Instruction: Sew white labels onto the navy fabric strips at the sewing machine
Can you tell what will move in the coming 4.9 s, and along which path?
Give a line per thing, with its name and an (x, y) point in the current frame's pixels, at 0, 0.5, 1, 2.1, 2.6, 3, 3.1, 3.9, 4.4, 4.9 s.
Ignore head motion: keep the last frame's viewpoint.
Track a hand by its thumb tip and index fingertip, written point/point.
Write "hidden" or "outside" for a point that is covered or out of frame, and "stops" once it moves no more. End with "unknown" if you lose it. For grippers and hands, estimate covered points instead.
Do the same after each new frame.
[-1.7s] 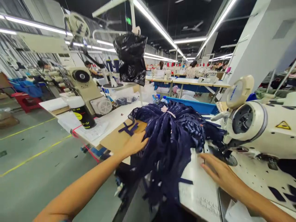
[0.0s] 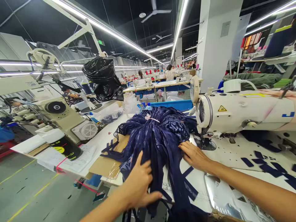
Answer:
tied bundle of navy fabric strips: (154, 136) (154, 133) (150, 133) (153, 120) hidden hidden hidden (149, 127) stops
long navy fabric strip: hidden hidden hidden hidden hidden hidden hidden (194, 137) (189, 139) (188, 144)
small navy fabric tab: hidden hidden hidden (247, 152) (254, 149) (220, 146) (220, 148) hidden hidden (214, 148)
left hand: (160, 192)/(150, 182) (157, 144)/(159, 143) (166, 158)/(165, 161) (172, 142)/(180, 142) unknown
right hand: (185, 152)/(177, 150) (186, 151)/(178, 149) (180, 141)/(179, 132) (251, 151)/(250, 154) (256, 143)/(251, 143) (221, 146)/(215, 145) (221, 147)/(215, 145) (223, 150)/(220, 151) (217, 146)/(217, 148) (218, 145)/(218, 149)

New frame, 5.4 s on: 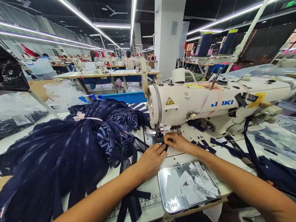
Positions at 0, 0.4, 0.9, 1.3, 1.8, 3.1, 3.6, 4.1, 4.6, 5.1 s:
long navy fabric strip: (142, 147) (143, 147) (141, 145) (140, 144) (140, 143) hidden (148, 132) stops
small navy fabric tab: (166, 147) (165, 148) (162, 140) (160, 139) (160, 138) (159, 132) (158, 137) (158, 136) (158, 136) hidden
left hand: (158, 159)/(163, 156) (159, 158)/(165, 154) (159, 155)/(164, 149) (160, 153)/(163, 147) (160, 149)/(163, 144) unknown
right hand: (166, 142)/(166, 144) (167, 145)/(166, 148) (168, 142)/(161, 141) (169, 140)/(160, 140) (169, 140)/(160, 137) (162, 140)/(160, 138) (164, 143)/(160, 143) (164, 143)/(159, 143) (164, 143)/(159, 141) (163, 131)/(160, 134)

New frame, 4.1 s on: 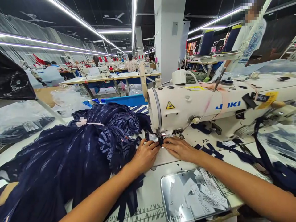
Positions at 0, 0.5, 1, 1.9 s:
left hand: (156, 152)/(162, 148) (151, 151)/(161, 146) (153, 146)/(155, 145) (151, 141)/(156, 138)
right hand: (167, 148)/(162, 147) (167, 148)/(161, 145) (165, 134)/(163, 138) (166, 142)/(163, 141)

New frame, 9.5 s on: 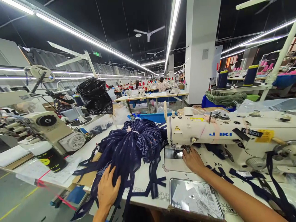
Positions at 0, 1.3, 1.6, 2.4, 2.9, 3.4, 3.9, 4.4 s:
long navy fabric strip: hidden hidden hidden (167, 165) (167, 158) (171, 157) stops
small navy fabric tab: hidden (205, 165) (203, 164) (204, 165) (203, 164) (181, 157) (180, 158) (178, 161)
left hand: (117, 176)/(115, 168) (153, 152)/(160, 151) (157, 164)/(160, 168) (173, 167)/(166, 168) (179, 162)/(180, 167) (175, 167)/(180, 165) (174, 169)/(181, 167) (174, 165)/(176, 169)
right hand: (184, 154)/(184, 154) (208, 159)/(205, 155) (207, 171)/(204, 170) (209, 176)/(210, 182) (210, 168)/(206, 167) (188, 157)/(184, 157) (184, 159)/(183, 159) (189, 162)/(189, 160)

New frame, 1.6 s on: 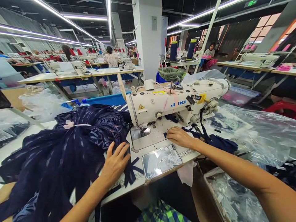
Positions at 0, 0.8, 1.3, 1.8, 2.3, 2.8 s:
long navy fabric strip: hidden (136, 151) (134, 143) (138, 141) stops
small navy fabric tab: (166, 134) (166, 134) (165, 134) (147, 135) (146, 137) (145, 141)
left hand: (124, 155)/(129, 157) (142, 150)/(136, 155) (146, 142)/(148, 145) (144, 148)/(148, 143) (143, 150)/(148, 144) (143, 146)/(144, 149)
right hand: (169, 138)/(166, 139) (170, 141)/(171, 145) (170, 135)/(167, 135) (153, 133)/(149, 134) (150, 136)/(149, 136) (155, 138)/(154, 136)

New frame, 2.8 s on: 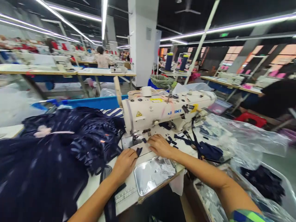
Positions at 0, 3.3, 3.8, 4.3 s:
long navy fabric strip: (132, 153) hidden (125, 162) (104, 209)
small navy fabric tab: (139, 151) hidden (129, 164) (110, 196)

